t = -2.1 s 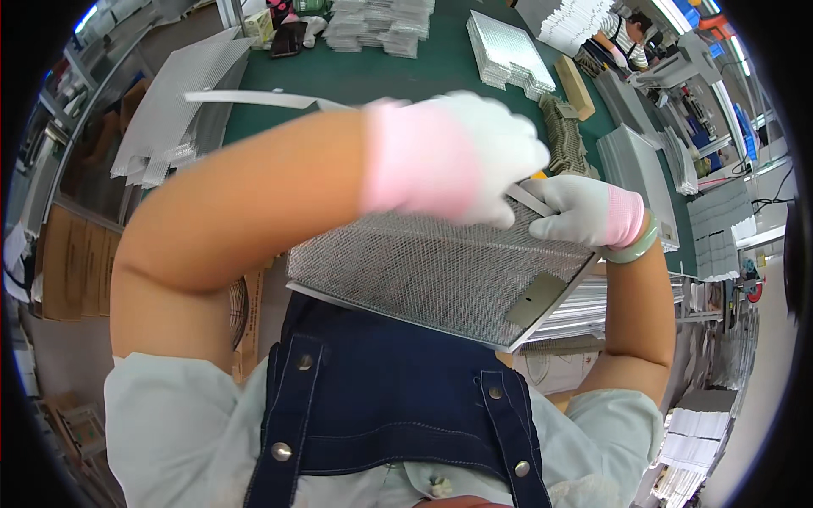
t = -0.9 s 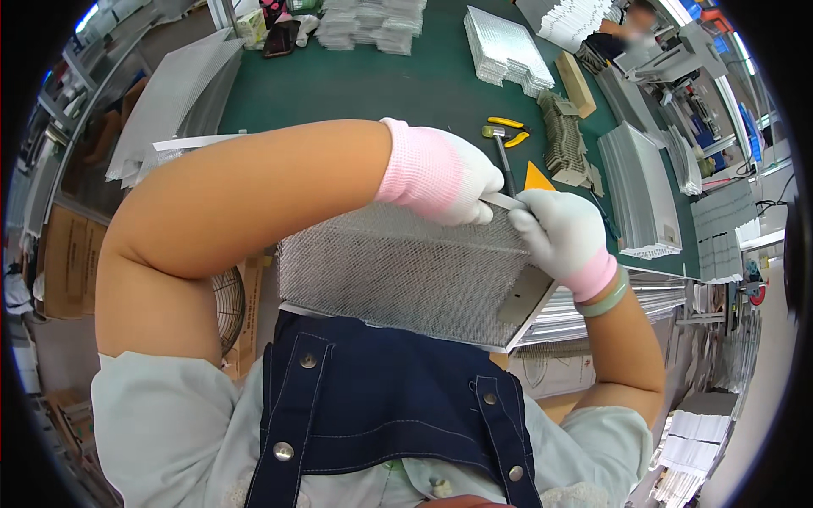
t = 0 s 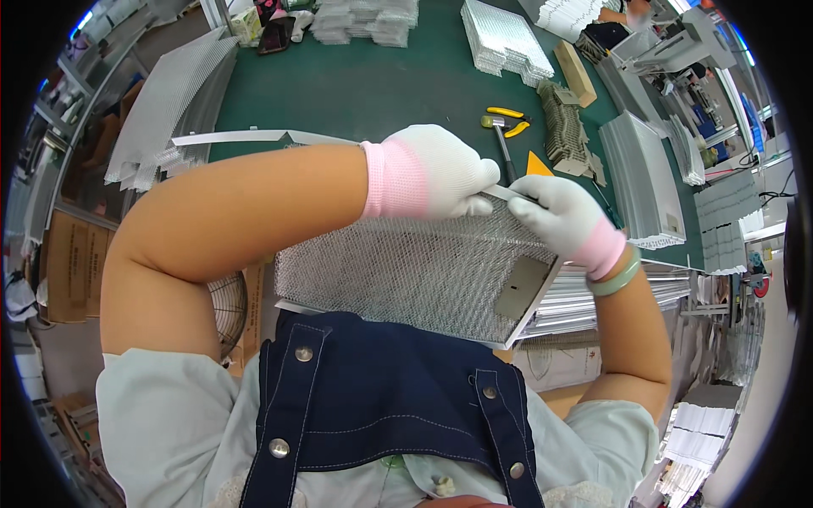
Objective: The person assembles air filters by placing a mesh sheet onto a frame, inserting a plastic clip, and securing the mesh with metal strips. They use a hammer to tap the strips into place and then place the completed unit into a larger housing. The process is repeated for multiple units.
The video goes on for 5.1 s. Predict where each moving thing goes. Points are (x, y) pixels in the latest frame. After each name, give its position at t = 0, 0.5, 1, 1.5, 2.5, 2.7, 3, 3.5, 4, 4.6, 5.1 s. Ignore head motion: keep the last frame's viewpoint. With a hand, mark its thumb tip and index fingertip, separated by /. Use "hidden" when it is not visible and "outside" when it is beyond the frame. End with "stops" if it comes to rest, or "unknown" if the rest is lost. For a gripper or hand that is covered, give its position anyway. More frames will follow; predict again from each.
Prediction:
metal mesh filter with aluminum frame: (413, 251) (421, 246) (417, 254) (410, 255) (400, 244) (397, 246) (396, 256) (389, 257) (438, 225) (389, 156) (348, 207)
left hand: (481, 212)/(465, 185) (507, 200)/(486, 182) (498, 212)/(477, 196) (470, 202)/(444, 182) (459, 205)/(446, 188) (438, 203)/(423, 173) (431, 195)/(410, 172) (413, 191)/(398, 176) (343, 235)/(319, 225) (358, 70)/(351, 69) (355, 121)/(351, 106)
right hand: (514, 207)/(514, 199) (545, 211)/(530, 197) (516, 210)/(513, 200) (504, 208)/(525, 210) (483, 188)/(483, 185) (474, 188)/(482, 183) (455, 190)/(481, 192) (447, 192)/(461, 187) (511, 194)/(523, 210) (458, 240)/(439, 218) (380, 323)/(368, 318)

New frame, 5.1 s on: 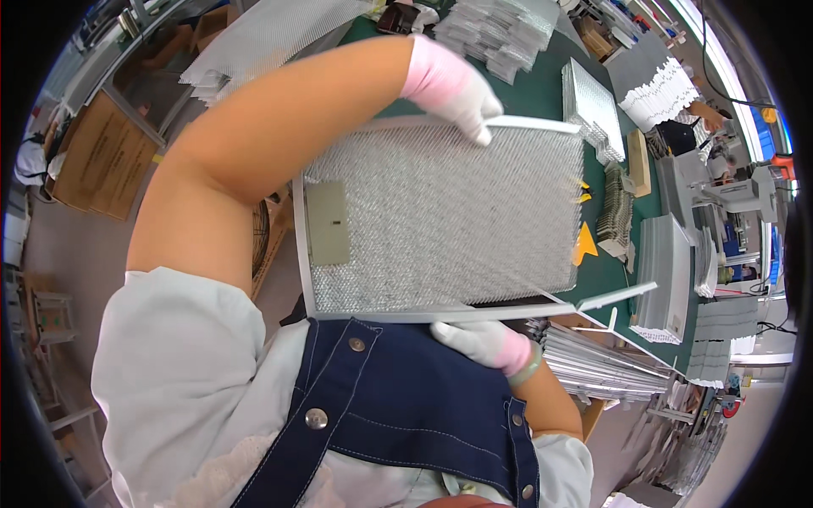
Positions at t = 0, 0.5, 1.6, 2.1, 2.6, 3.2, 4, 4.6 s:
metal mesh filter with aluminum frame: (445, 216) (439, 256) (429, 262) (419, 256) (422, 251) (417, 251) (420, 261) (439, 233)
orange plastic scraper: (584, 244) (584, 244) (584, 244) (584, 244) (580, 242) (576, 184) (491, 210) (554, 226)
left hand: (482, 144)/(476, 127) (494, 197)/(488, 180) (490, 196)/(480, 184) (456, 195)/(454, 197) (463, 190)/(462, 193) (474, 178)/(464, 185) (465, 198)/(466, 201) (473, 172)/(455, 161)
right hand: (433, 331)/(414, 322) (542, 193)/(558, 163) (517, 192)/(518, 198) (581, 205)/(584, 214) (574, 259)/(588, 254) (595, 214)/(598, 204) (495, 261)/(501, 260) (571, 216)/(580, 181)

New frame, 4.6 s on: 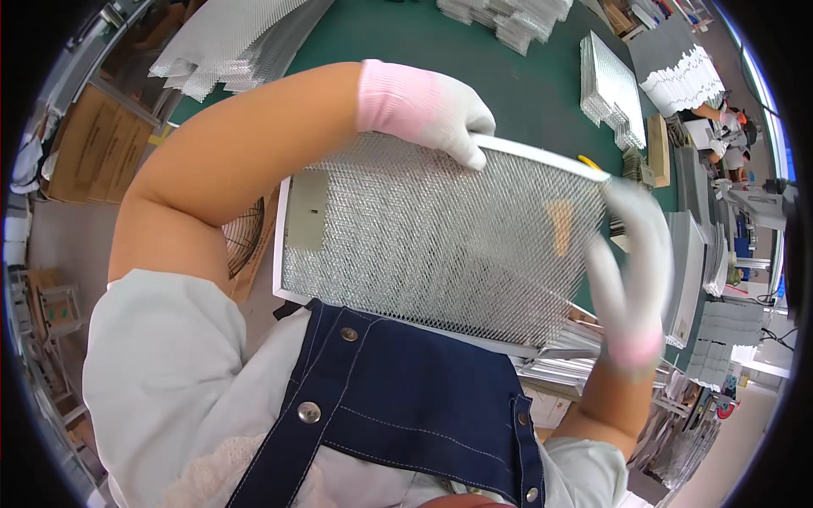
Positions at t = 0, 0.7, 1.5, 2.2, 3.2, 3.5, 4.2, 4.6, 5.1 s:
metal mesh filter with aluminum frame: (434, 235) (580, 122) (572, 169) (572, 126) (446, 268) (452, 269) stops
left hand: (479, 166)/(460, 148) (474, 143)/(488, 121) (439, 175)/(447, 158) (490, 156)/(511, 136) (541, 258)/(536, 223) (553, 264)/(544, 231) (555, 242)/(544, 216) (545, 238)/(531, 215) (540, 243)/(523, 221)
right hand: (592, 236)/(609, 195) (584, 204)/(596, 185) (513, 232)/(522, 210) (523, 235)/(535, 202) (564, 263)/(585, 241) (583, 266)/(587, 252) (569, 246)/(580, 244) (582, 257)/(594, 259) (556, 226)/(563, 232)

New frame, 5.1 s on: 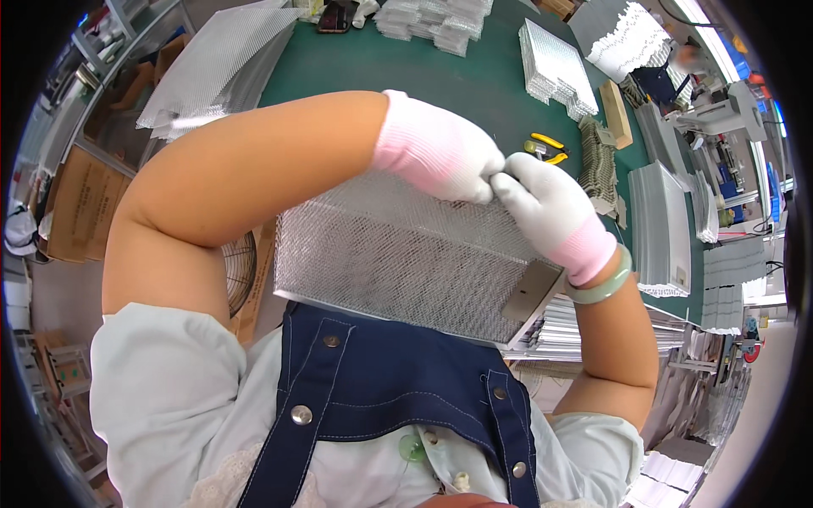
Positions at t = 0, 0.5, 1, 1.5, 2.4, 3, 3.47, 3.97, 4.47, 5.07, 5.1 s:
metal mesh filter with aluminum frame: (417, 248) (408, 246) (422, 245) (423, 244) (428, 234) (423, 249) (419, 248) (422, 245) (425, 243) stops
left hand: (486, 201)/(468, 190) (451, 186)/(436, 167) (468, 197)/(458, 183) (459, 188)/(442, 174) (455, 165)/(439, 150) (432, 202)/(426, 186) (439, 192)/(423, 181) (433, 181)/(418, 170) (431, 182)/(418, 172) (436, 179)/(422, 171) (437, 178)/(422, 171)
right hand: (496, 183)/(507, 189) (487, 193)/(509, 198) (487, 196)/(495, 186) (490, 196)/(511, 198) (476, 166)/(487, 169) (471, 190)/(486, 194) (463, 189)/(478, 184) (492, 194)/(514, 194) (513, 199)/(529, 195) (521, 195)/(536, 200) (520, 195)/(534, 199)

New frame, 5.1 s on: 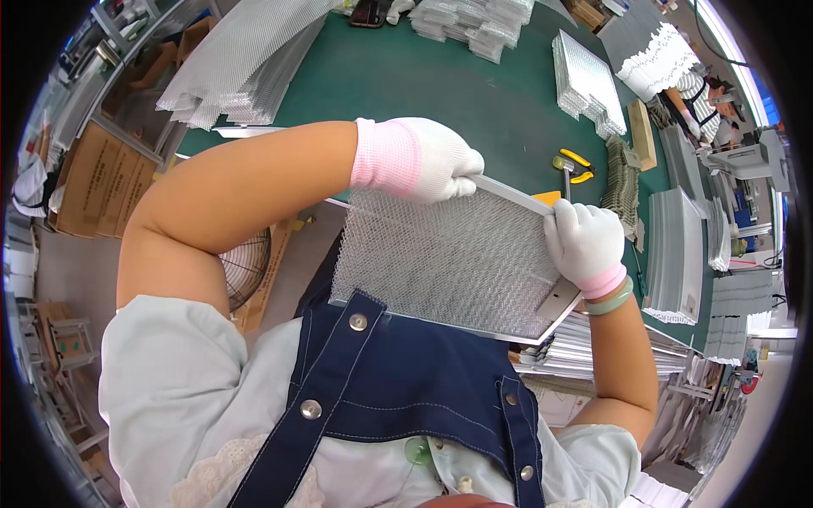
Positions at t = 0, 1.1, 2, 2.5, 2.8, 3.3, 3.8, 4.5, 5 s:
metal mesh filter with aluminum frame: (455, 254) (453, 260) (444, 261) (440, 265) (436, 270) (450, 252) (440, 243) stops
orange plastic scraper: (547, 199) (547, 199) (547, 199) (547, 199) (547, 199) (547, 199) (554, 202) (502, 211) (502, 211)
hammer with black handle: (567, 187) (567, 187) (567, 187) (567, 187) (567, 187) (567, 187) (578, 196) (579, 209) (579, 209)
left hand: (469, 191)/(454, 181) (467, 199)/(458, 188) (424, 182)/(410, 174) (429, 186)/(403, 174) (448, 189)/(422, 183) (445, 187)/(420, 185) (421, 179)/(396, 180) (440, 179)/(425, 177) (451, 185)/(459, 181)
right hand: (549, 214)/(563, 219) (491, 203)/(500, 201) (462, 191)/(489, 202) (457, 190)/(486, 199) (459, 193)/(478, 202) (573, 219)/(581, 229) (550, 228)/(564, 224) (490, 243)/(517, 217) (489, 243)/(511, 217)

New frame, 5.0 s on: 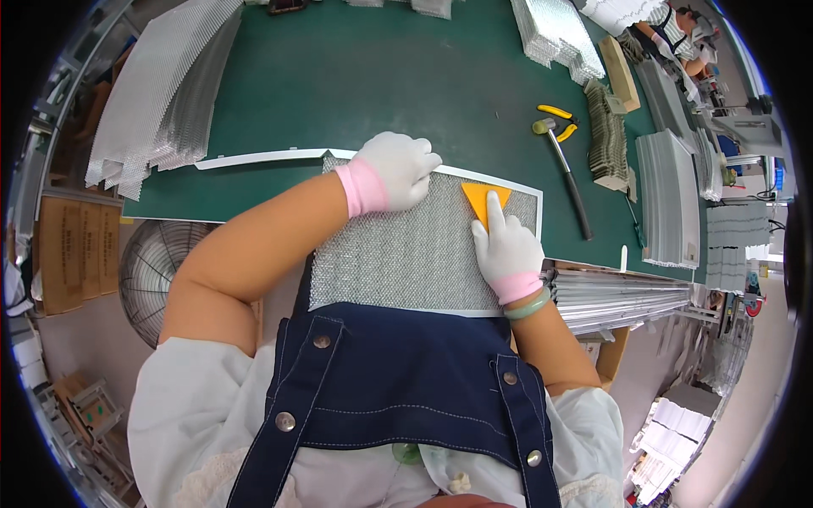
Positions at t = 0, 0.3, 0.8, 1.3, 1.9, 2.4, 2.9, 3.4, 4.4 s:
metal mesh filter with aluminum frame: (426, 241) (427, 244) (424, 255) (431, 247) (534, 110) (489, 301) (544, 104) (532, 85) (538, 203)
orange plastic scraper: (484, 203) (483, 200) (496, 226) (560, 190) stops
left hand: (420, 174)/(428, 167) (428, 179)/(428, 173) (446, 188)/(437, 183) (460, 178)/(449, 166) (424, 181)/(422, 162) (404, 220)/(408, 198) (556, 17)/(527, 2) outside (539, 125)/(531, 103)
right hand: (474, 227)/(494, 194) (474, 217)/(490, 185) (474, 258)/(488, 228) (493, 174)/(501, 148) (550, 172)/(555, 142) (503, 215)/(493, 188) (497, 196)/(495, 175) (649, 90)/(657, 70) (642, 186)/(648, 130)

